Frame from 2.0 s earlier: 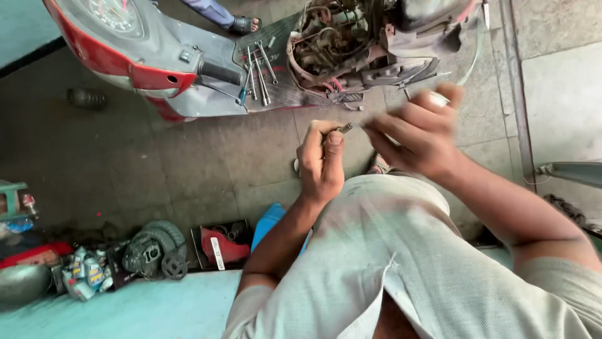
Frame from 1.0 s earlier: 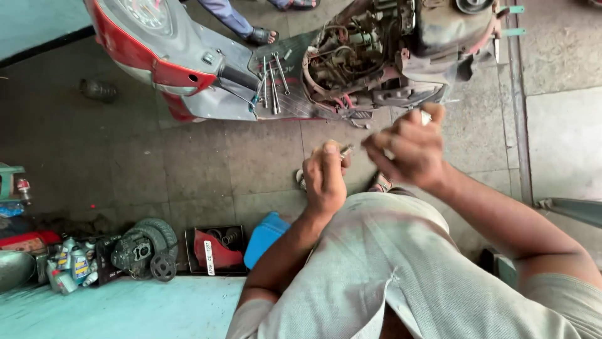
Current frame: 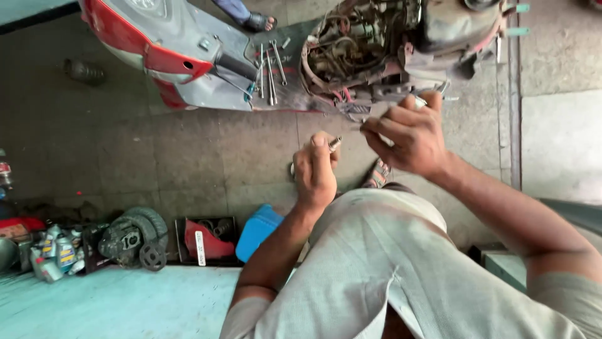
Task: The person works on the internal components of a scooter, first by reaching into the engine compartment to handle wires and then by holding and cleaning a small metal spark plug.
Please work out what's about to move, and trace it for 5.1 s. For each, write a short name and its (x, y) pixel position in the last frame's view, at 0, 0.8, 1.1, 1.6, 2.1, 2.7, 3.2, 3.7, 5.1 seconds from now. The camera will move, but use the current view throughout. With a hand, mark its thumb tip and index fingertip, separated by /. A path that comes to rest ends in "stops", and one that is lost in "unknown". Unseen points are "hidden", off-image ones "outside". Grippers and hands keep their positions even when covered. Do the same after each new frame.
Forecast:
small metal spark plug: (334, 144) (323, 139) (287, 131) (236, 196) (254, 159) (327, 70) (340, 73) (341, 73) (254, 132)
thin grey wire cable: (442, 85) (341, 129) hidden hidden hidden hidden hidden hidden hidden
left hand: (318, 135)/(334, 150) (309, 135)/(325, 150) (272, 129)/(289, 132) (239, 192)/(238, 196) (264, 157)/(262, 160) (329, 73)/(326, 70) (341, 75)/(338, 70) (342, 76)/(339, 68) (253, 134)/(254, 130)
right hand: (362, 129)/(361, 124) (350, 126)/(349, 123) (315, 81)/(315, 76) (290, 66)/(296, 60) (287, 62)/(292, 59) (346, 61)/(344, 58) (344, 64)/(344, 65) (347, 65)/(346, 67) (285, 90)/(284, 85)

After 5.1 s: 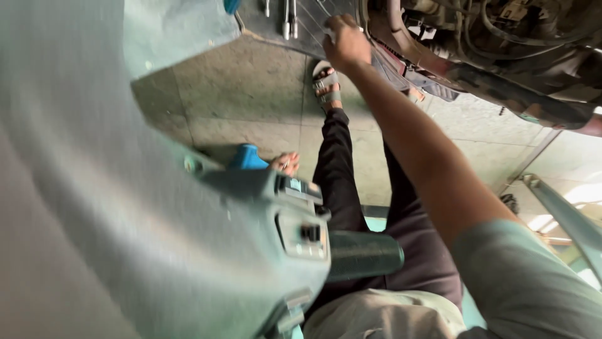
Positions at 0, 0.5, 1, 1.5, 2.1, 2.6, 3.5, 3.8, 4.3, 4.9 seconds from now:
small metal spark plug: (285, 167) (259, 200) (360, 275) outside outside outside outside outside outside outside
left hand: (284, 170)/(285, 162) (257, 202)/(257, 195) (330, 227)/(334, 220) outside outside unknown

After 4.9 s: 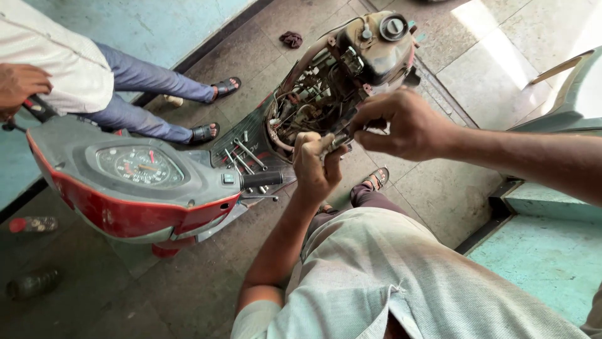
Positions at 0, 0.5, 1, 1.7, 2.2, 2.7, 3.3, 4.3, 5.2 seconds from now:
small metal spark plug: (339, 140) (344, 139) (339, 144) (345, 140) (344, 136) (352, 146) (360, 137) (369, 139) (373, 129)
thin grey wire cable: (414, 75) (438, 47) (437, 61) (415, 77) (429, 68) (440, 65) (471, 60) (494, 65) (434, 84)
left hand: (345, 144)/(331, 138) (336, 140)/(340, 145) (341, 146)/(334, 142) (350, 144)/(340, 137) (346, 145)/(339, 139) (344, 143)/(346, 150) (359, 138)/(358, 139) (363, 137)/(362, 146) (380, 133)/(371, 124)
right hand: (357, 137)/(357, 137) (363, 135)/(362, 132) (356, 138)/(355, 137) (365, 140)/(363, 135) (362, 135)/(364, 134) (369, 139)/(367, 138) (381, 138)/(383, 136) (390, 140)/(389, 138) (394, 134)/(390, 130)

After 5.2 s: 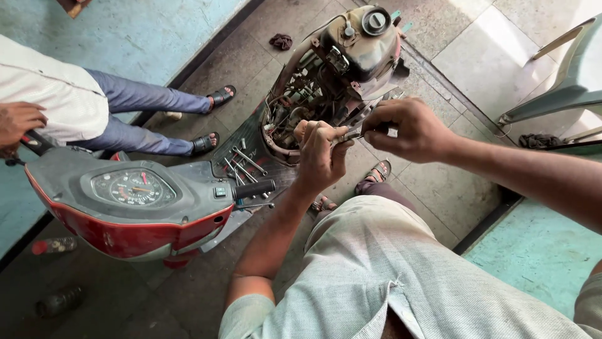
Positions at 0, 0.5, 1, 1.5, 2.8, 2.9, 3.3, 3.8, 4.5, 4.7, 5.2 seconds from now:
small metal spark plug: (346, 136) (375, 113) (413, 89) (416, 96) (417, 91) (413, 91) (422, 78) (419, 81) (419, 80) (421, 77) (426, 83)
thin grey wire cable: (403, 85) (466, 12) (445, 29) outside outside outside (456, 8) outside outside outside outside
left hand: (353, 139)/(343, 130) (368, 116)/(367, 127) (420, 95)/(404, 89) (418, 106)/(409, 110) (418, 96)/(404, 101) (410, 96)/(403, 109) (427, 84)/(410, 82) (412, 84)/(409, 101) (413, 85)/(410, 102) (416, 83)/(410, 98) (425, 87)/(414, 100)
right hand: (369, 138)/(365, 134) (396, 104)/(399, 105) (427, 91)/(428, 90) (436, 94)/(436, 87) (436, 85)/(438, 80) (436, 83)/(438, 80) (436, 80)/(434, 79) (434, 73)/(434, 70) (441, 71)/(440, 69) (436, 73)/(433, 70) (435, 81)/(435, 77)

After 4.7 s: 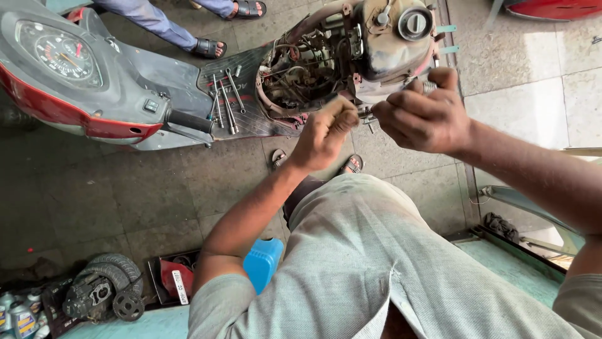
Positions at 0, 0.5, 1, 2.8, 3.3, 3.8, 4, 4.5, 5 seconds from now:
small metal spark plug: (363, 113) (362, 122) (352, 137) (198, 233) (192, 213) (304, 130) (464, 149) (600, 35) outside
thin grey wire cable: (482, 38) (457, 48) (373, 121) hidden outside hidden hidden hidden hidden
left hand: (349, 117)/(348, 126) (353, 125)/(348, 131) (352, 144)/(346, 128) (205, 226)/(202, 231) (193, 209)/(195, 215) (297, 130)/(308, 140) (459, 148)/(456, 159) (427, 120)/(417, 124) (488, 53)/(475, 61)
right hand: (380, 117)/(376, 113) (377, 125)/(377, 121) (370, 140)/(369, 138) unknown

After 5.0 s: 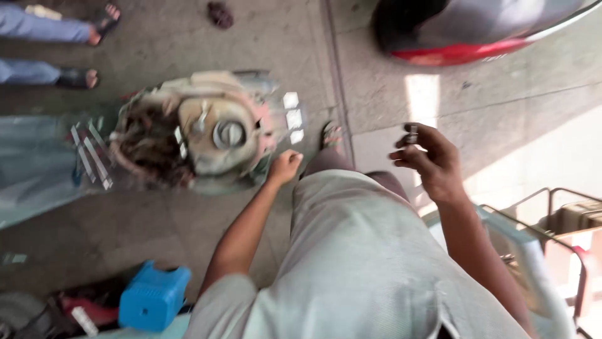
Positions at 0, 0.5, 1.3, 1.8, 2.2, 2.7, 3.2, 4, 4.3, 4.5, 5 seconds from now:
small metal spark plug: (411, 135) hidden hidden (226, 33) (148, 44) (3, 64) (65, 109) (102, 102) (110, 100) (101, 105) (83, 103)
dark maroon rag: (220, 14) (220, 14) (220, 14) (272, 42) (263, 38) (214, 3) (179, 44) (161, 91) (165, 88) (181, 97) (180, 94)
left hand: (303, 156)/(299, 157) (278, 169)/(279, 177) (231, 3)/(231, 2) (200, 53)/(201, 63) (185, 66)/(193, 67) (120, 27)/(136, 43) (104, 68)/(115, 67) (114, 97)/(114, 105) (116, 98)/(115, 105) (120, 100)/(123, 108) (126, 105)/(129, 106)
right hand: (409, 147)/(407, 128) outside (223, 5)/(219, 7) (203, 12)/(201, 14) (127, 37)/(140, 47) outside/(11, 62) (50, 104)/(60, 105) (101, 101)/(102, 105) (108, 100)/(111, 104) (97, 103)/(108, 110) (77, 102)/(87, 105)

